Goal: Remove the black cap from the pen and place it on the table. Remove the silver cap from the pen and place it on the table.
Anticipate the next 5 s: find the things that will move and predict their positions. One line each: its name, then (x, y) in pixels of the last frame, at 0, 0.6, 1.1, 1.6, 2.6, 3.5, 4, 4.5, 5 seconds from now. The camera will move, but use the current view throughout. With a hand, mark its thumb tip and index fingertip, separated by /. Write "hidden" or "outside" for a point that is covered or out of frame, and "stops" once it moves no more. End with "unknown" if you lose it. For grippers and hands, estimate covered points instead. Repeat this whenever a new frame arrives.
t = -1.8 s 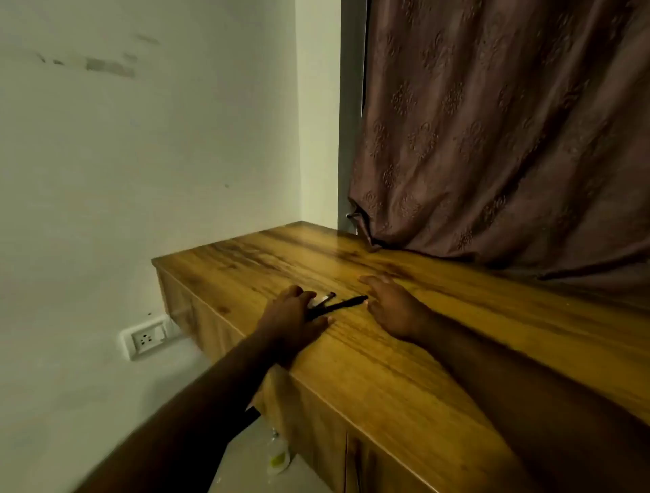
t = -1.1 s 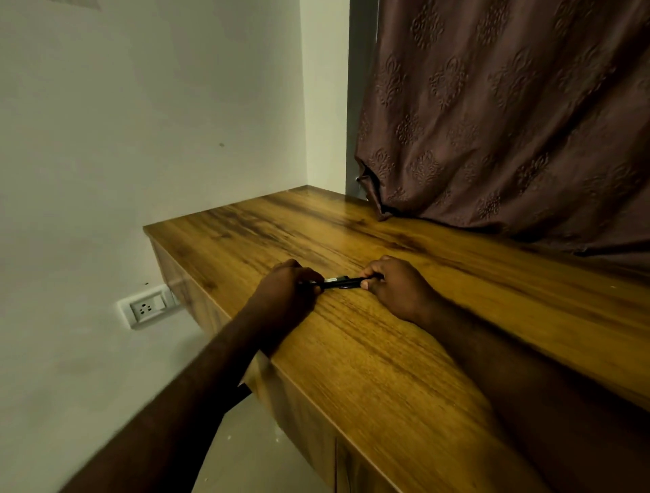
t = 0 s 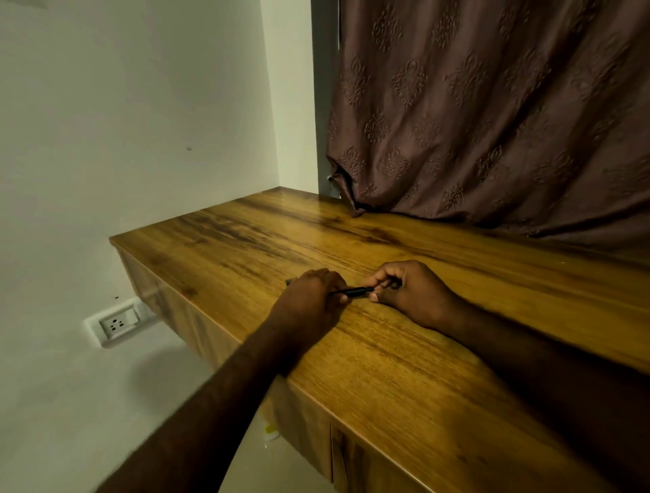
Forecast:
black mechanical pencil: (351, 292) (344, 292) (340, 290) (340, 290) (342, 287) (341, 288) (342, 284) (334, 299) (307, 290)
small black pencil cap: (394, 284) (371, 287) (390, 285) hidden hidden (397, 297) stops
tiny pencil eraser plug: hidden hidden (365, 286) (366, 285) (377, 278) (407, 291) hidden hidden hidden
square black lead case cap: (320, 274) (320, 274) (320, 274) (320, 274) (320, 274) (320, 274) (320, 274) (320, 274) (336, 278)
left hand: (348, 294)/(345, 290) (349, 286)/(344, 288) (345, 288)/(341, 289) (348, 287)/(345, 288) (346, 288)/(345, 287) (342, 284)/(342, 288) (349, 288)/(347, 282) (331, 303)/(330, 303) (306, 289)/(306, 283)
right hand: (370, 296)/(363, 287) (371, 286)/(369, 291) (392, 285)/(390, 284) (392, 287)/(391, 278) (381, 273)/(378, 279) (412, 285)/(404, 283) (384, 272)/(382, 259) (355, 296)/(349, 290) (325, 273)/(317, 269)

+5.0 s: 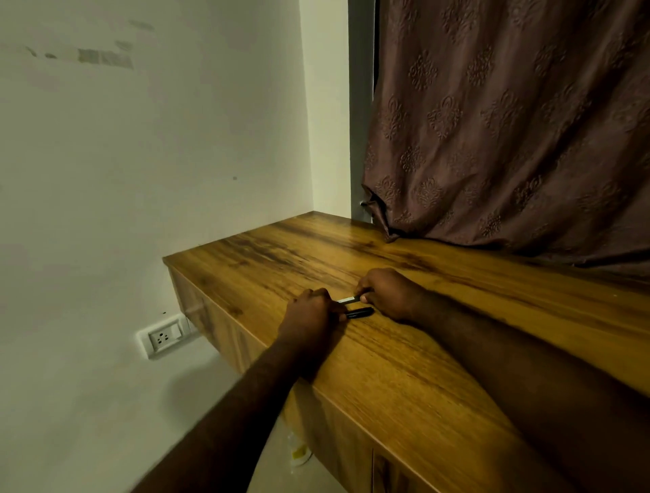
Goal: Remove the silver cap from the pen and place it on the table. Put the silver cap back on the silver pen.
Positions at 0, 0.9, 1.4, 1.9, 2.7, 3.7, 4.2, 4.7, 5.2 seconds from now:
black mechanical pencil: (345, 314) (331, 316) (331, 317) (330, 317) (329, 319) (334, 321) (400, 328) stops
silver-labelled pencil lead case: (346, 301) (389, 319) (393, 317) (390, 318) (391, 317) (402, 324) (421, 308) (425, 298) (422, 297)
square black lead case cap: (377, 304) (405, 313) (411, 314) (422, 327) (440, 348) (440, 353) stops
left hand: (345, 313)/(344, 307) (413, 319)/(405, 323) (408, 323)/(398, 326) (403, 319)/(398, 323) (405, 318)/(398, 325) (412, 335)/(413, 313) (416, 301)/(417, 296) (422, 300)/(429, 293) (425, 304)/(431, 295)
right hand: (363, 298)/(354, 294) (408, 314)/(399, 303) (410, 311)/(409, 307) (426, 334)/(417, 329) (443, 348)/(434, 346) (423, 329)/(412, 335) (438, 315)/(426, 321) (440, 307)/(426, 311) (438, 306)/(421, 311)

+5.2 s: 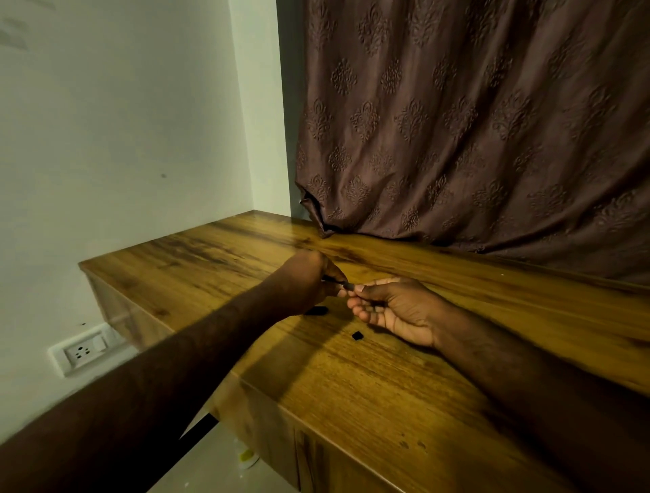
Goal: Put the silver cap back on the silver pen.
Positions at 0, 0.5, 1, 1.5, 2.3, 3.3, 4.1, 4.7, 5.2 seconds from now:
silver-labelled pencil lead case: (339, 284) (341, 288) (355, 284) (353, 289) (338, 302) (335, 315) (326, 298) (319, 293) (312, 297)
left hand: (344, 290)/(350, 282) (342, 290)/(348, 283) (351, 281)/(357, 281) (350, 289)/(356, 284) (347, 309)/(347, 304) (345, 318)/(341, 324) (344, 297)/(342, 303) (324, 294)/(328, 293) (320, 297)/(324, 296)
right hand: (353, 291)/(340, 296) (359, 291)/(346, 302) (368, 283)/(356, 298) (365, 283)/(350, 303) (363, 284)/(357, 304) (360, 315)/(359, 314) (390, 280)/(387, 285) (378, 293)/(377, 297) (379, 288)/(382, 295)

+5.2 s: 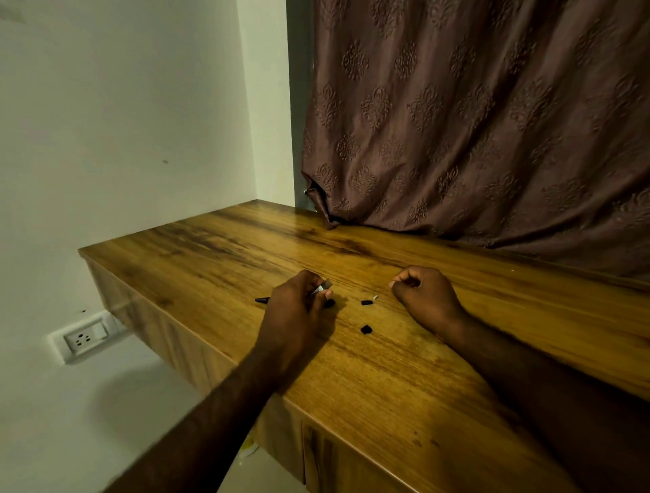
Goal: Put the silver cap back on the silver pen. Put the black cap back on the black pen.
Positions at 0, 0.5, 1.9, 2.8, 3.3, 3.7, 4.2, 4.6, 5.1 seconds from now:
black mechanical pencil: (265, 300) (265, 300) (265, 300) (265, 300) (265, 300) (265, 300) (265, 300) (306, 301) (316, 302)
silver-labelled pencil lead case: (320, 289) (326, 293) (332, 307) (338, 315) (305, 281) (276, 275) (266, 284) stops
square black lead case cap: (367, 329) (367, 329) (363, 327) (351, 315) (319, 277) (282, 273) (287, 276) hidden hidden
left hand: (328, 289)/(333, 289) (342, 291)/(337, 295) (348, 301)/(343, 305) (347, 313)/(343, 324) (314, 282)/(320, 281) (275, 279)/(276, 281) (254, 248)/(257, 264) (322, 305)/(315, 288) (322, 305)/(319, 301)
right hand: (388, 281)/(391, 288) (382, 294)/(385, 297) (362, 326)/(359, 325) (357, 317)/(355, 309) (341, 300)/(342, 291) (332, 307)/(331, 300) (350, 283)/(348, 293) (401, 284)/(396, 283) (378, 297)/(380, 297)

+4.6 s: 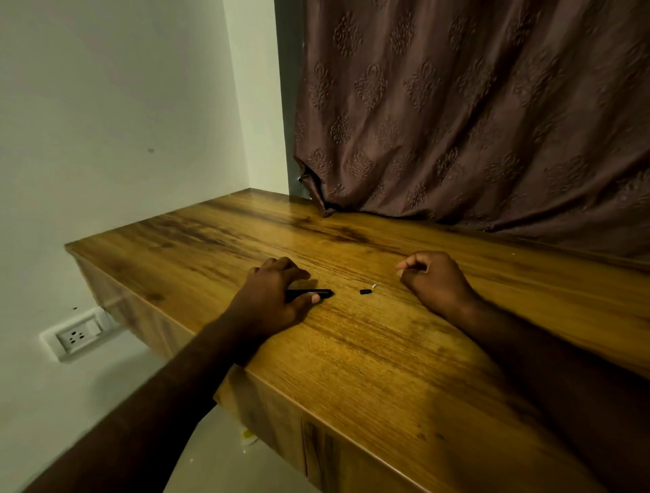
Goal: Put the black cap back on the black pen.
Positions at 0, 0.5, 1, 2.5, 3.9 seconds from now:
tiny pencil eraser plug: (374, 287) (374, 287) (374, 287) (371, 285) (358, 283)
left hand: (318, 296)/(311, 278) (318, 295)/(316, 291) (316, 294)/(314, 287) (315, 292)/(310, 285) (322, 287)/(318, 283)
right hand: (399, 272)/(395, 271) (377, 286)/(378, 285) (382, 276)/(381, 282) (369, 281)/(367, 284) (356, 280)/(354, 285)

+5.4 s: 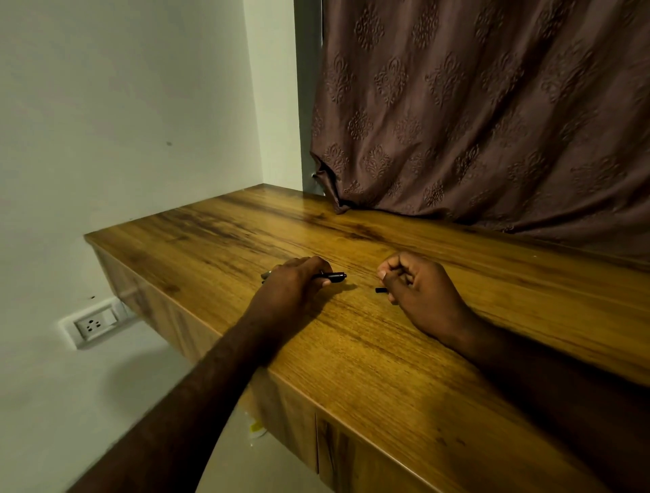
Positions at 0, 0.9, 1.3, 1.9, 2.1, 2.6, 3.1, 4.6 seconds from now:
tiny pencil eraser plug: (382, 274) (354, 273) (369, 278) (389, 285) (388, 284) (388, 263) (356, 277) (360, 275)
right hand: (381, 270)/(378, 274) (362, 279)/(348, 266) (361, 281)/(350, 260) (396, 282)/(388, 276) (390, 284)/(384, 281) (388, 267)/(386, 265) (358, 279)/(353, 277) (361, 275)/(357, 276)

